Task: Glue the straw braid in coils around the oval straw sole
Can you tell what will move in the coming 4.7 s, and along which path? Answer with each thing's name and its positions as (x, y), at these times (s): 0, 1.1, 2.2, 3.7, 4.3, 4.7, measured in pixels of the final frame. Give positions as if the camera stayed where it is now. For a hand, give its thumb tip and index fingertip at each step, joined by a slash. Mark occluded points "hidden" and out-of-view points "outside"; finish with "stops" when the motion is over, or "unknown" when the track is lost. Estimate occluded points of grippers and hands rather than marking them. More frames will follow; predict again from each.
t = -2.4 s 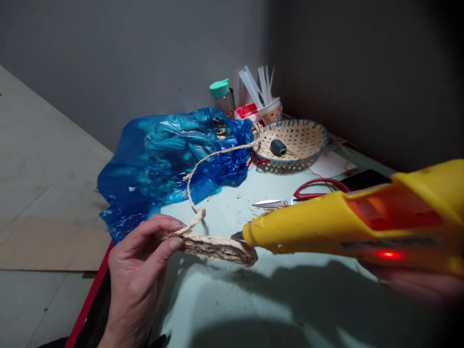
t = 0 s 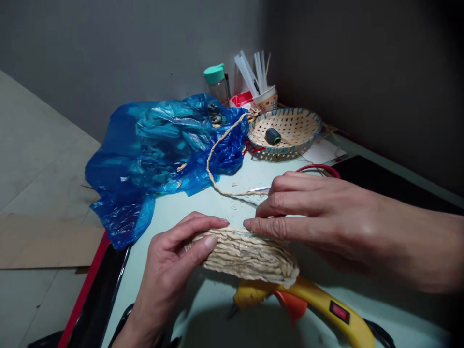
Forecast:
oval coiled straw sole: (243, 256) (235, 241) (242, 246) (242, 249) (243, 250) (244, 252)
left hand: (217, 233)/(226, 227) (215, 225)/(219, 217) (236, 252)/(238, 229) (237, 257)/(242, 237) (240, 258)/(244, 236) (243, 260)/(246, 235)
right hand: (280, 237)/(289, 251) (255, 255)/(251, 233) (259, 255)/(255, 240) (260, 256)/(257, 238) (264, 258)/(246, 236) (264, 260)/(249, 239)

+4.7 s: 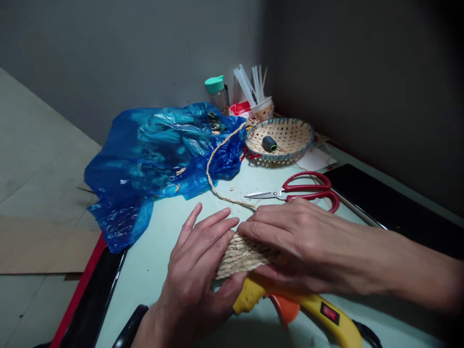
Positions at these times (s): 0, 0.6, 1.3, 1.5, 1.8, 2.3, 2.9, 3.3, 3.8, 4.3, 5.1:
oval coiled straw sole: (241, 254) (241, 254) (240, 238) (238, 241) (237, 244) (239, 245) (239, 245) (237, 248) (238, 252) (231, 239) (227, 205)
straw braid strand: (208, 172) (208, 173) (206, 170) (206, 171) (207, 171) (210, 169) (209, 169) (208, 170) (208, 170) (208, 172) (204, 153)
left hand: (240, 262)/(242, 237) (237, 260)/(241, 238) (230, 249)/(222, 215) (225, 249)/(225, 225) (225, 249)/(225, 226) (227, 250)/(228, 228) (233, 252)/(235, 230) (227, 255)/(230, 234) (228, 257)/(231, 234) unknown
right hand: (259, 262)/(245, 242) (260, 260)/(244, 244) (259, 244)/(249, 221) (261, 246)/(254, 228) (259, 250)/(251, 230) (260, 251)/(248, 232) (252, 259)/(239, 226) (256, 260)/(247, 231) (255, 261)/(248, 236) (254, 247)/(247, 225) (252, 221)/(253, 190)

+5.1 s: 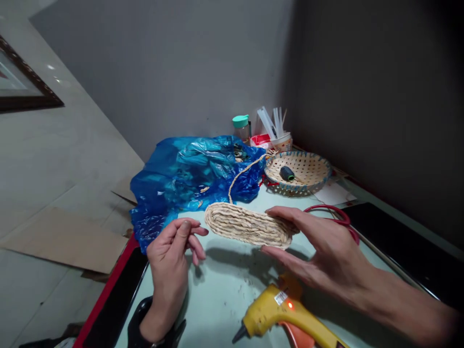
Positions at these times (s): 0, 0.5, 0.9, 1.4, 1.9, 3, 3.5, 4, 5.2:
oval coiled straw sole: (248, 225) (246, 232) (246, 231) (248, 232) (248, 234) (223, 249) (219, 253) (225, 256) (232, 255)
straw braid strand: (233, 182) (233, 181) (232, 181) (232, 181) (228, 182) (228, 197) (236, 199) stops
left hand: (192, 219)/(198, 225) (204, 223)/(207, 243) (211, 224)/(215, 245) (208, 226)/(212, 239) (183, 214)/(187, 243) (228, 241)/(225, 226) (224, 243)/(215, 235) (232, 246)/(226, 238) (244, 251)/(237, 243)
right hand: (268, 242)/(270, 216) (271, 249)/(268, 223) (271, 247)/(268, 223) (276, 247)/(277, 222) (273, 252)/(275, 224) (262, 289)/(255, 231) (281, 256)/(259, 253) (279, 271)/(274, 277) (266, 254)/(254, 258)

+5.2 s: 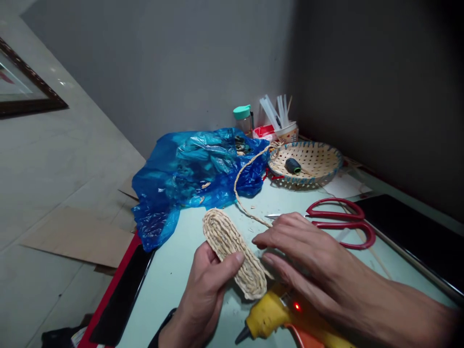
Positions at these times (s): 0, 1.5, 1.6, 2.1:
oval coiled straw sole: (233, 253) (251, 268) (250, 267) (256, 274)
straw braid strand: (236, 193) (236, 195) (236, 195) (231, 201)
left hand: (246, 249)/(239, 240) (245, 257)/(255, 241) (242, 258)/(254, 244) (246, 263)/(261, 260)
right hand: (270, 252)/(257, 256) (266, 281)/(260, 248) (275, 238)/(270, 222) (274, 227)/(272, 240)

